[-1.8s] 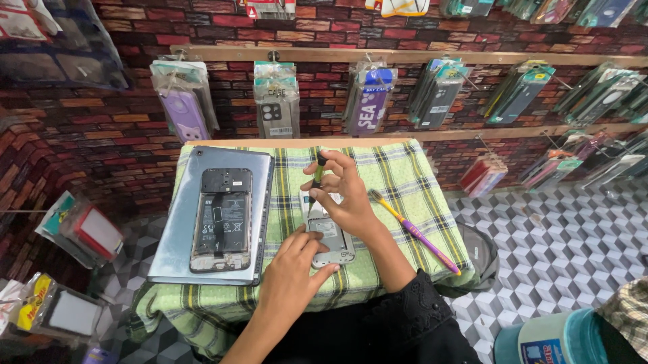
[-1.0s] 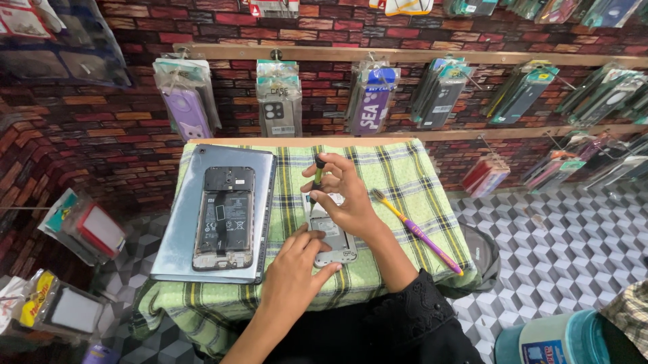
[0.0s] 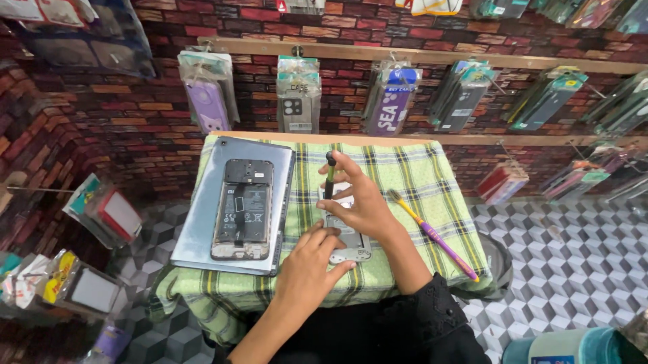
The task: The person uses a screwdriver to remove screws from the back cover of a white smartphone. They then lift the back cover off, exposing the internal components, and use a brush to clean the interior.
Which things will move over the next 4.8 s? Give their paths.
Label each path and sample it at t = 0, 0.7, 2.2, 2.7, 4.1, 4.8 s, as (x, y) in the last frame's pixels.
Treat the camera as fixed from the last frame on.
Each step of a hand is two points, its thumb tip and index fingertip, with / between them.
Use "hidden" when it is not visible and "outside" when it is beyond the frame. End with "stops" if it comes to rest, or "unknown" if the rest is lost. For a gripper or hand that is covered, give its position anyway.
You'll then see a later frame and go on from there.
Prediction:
black and green screwdriver: (329, 183) (340, 182) (405, 172) (419, 165) (410, 167) (410, 168)
right hand: (322, 205)/(334, 154) (335, 189)/(351, 153) (374, 200)/(393, 152) (392, 186)/(383, 176) (383, 190)/(379, 169) (380, 204)/(381, 162)

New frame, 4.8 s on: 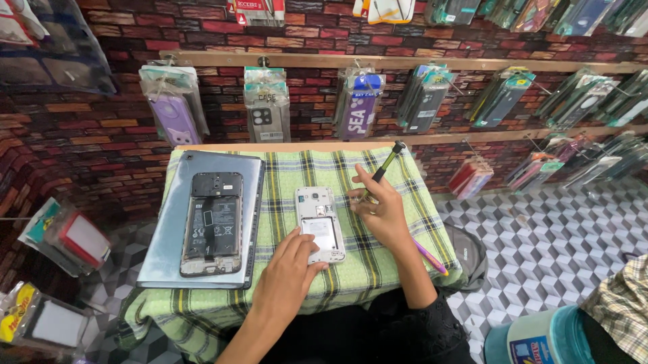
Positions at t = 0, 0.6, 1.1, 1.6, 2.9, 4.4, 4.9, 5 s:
black and green screwdriver: (383, 170) (326, 219) (323, 233) (330, 240) (321, 140) (291, 162) (297, 166) (295, 168)
left hand: (326, 267)/(312, 252) (320, 257)/(307, 239) (311, 261)/(307, 240) (309, 263)/(314, 247) (331, 269)/(314, 250) (328, 279)/(310, 256) stops
right hand: (357, 207)/(354, 166) (329, 262)/(317, 231) (328, 273)/(320, 242) (337, 268)/(328, 249) (309, 166)/(344, 114) (285, 183)/(296, 134) (299, 167)/(303, 141) (290, 170)/(302, 140)

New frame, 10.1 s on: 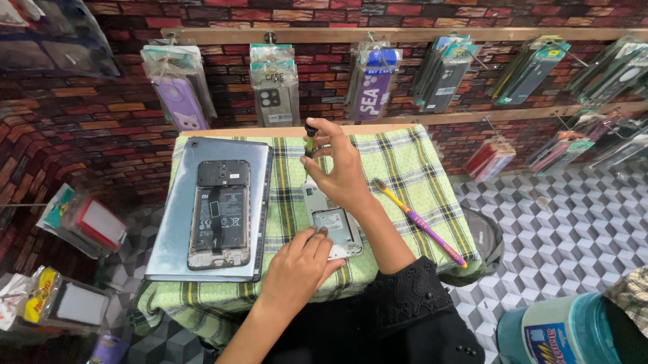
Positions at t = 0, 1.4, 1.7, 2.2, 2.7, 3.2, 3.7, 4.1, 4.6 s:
black and green screwdriver: (309, 150) (312, 146) (314, 147) (323, 140) (403, 147) (404, 165) (386, 162) (385, 164) (408, 151)
right hand: (302, 159)/(311, 119) (312, 156)/(315, 113) (318, 152)/(317, 116) (317, 144)/(334, 107) (368, 174)/(405, 118) (387, 161)/(414, 121) (366, 184)/(356, 154) (364, 188)/(355, 167) (374, 186)/(376, 153)

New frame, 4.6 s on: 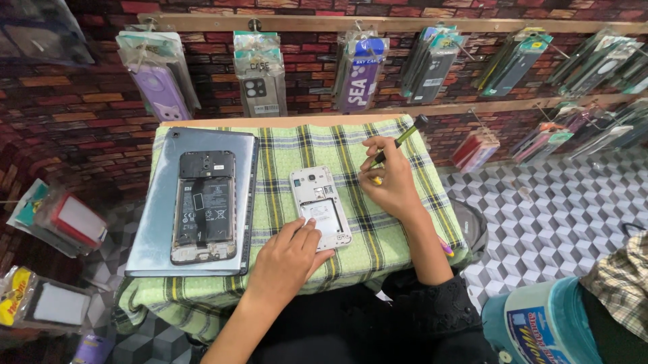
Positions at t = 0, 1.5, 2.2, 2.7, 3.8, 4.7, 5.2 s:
black and green screwdriver: (396, 143) (337, 204) (337, 196) (389, 142) (396, 146) (347, 178) (339, 190)
white phone back cover: (319, 208) (319, 209) (320, 200) (378, 133) (375, 142) stops
left hand: (332, 256)/(312, 234) (334, 248)/(314, 229) (330, 243)/(313, 211) (324, 237)/(314, 215) (342, 259)/(316, 213) (331, 245)/(314, 217) (325, 235)/(308, 211)
right hand: (362, 178)/(365, 145) (345, 251)/(333, 231) (346, 239)/(331, 218) (364, 165)/(371, 146) (375, 177)/(376, 153) (337, 210)/(332, 196) (338, 230)/(325, 210)

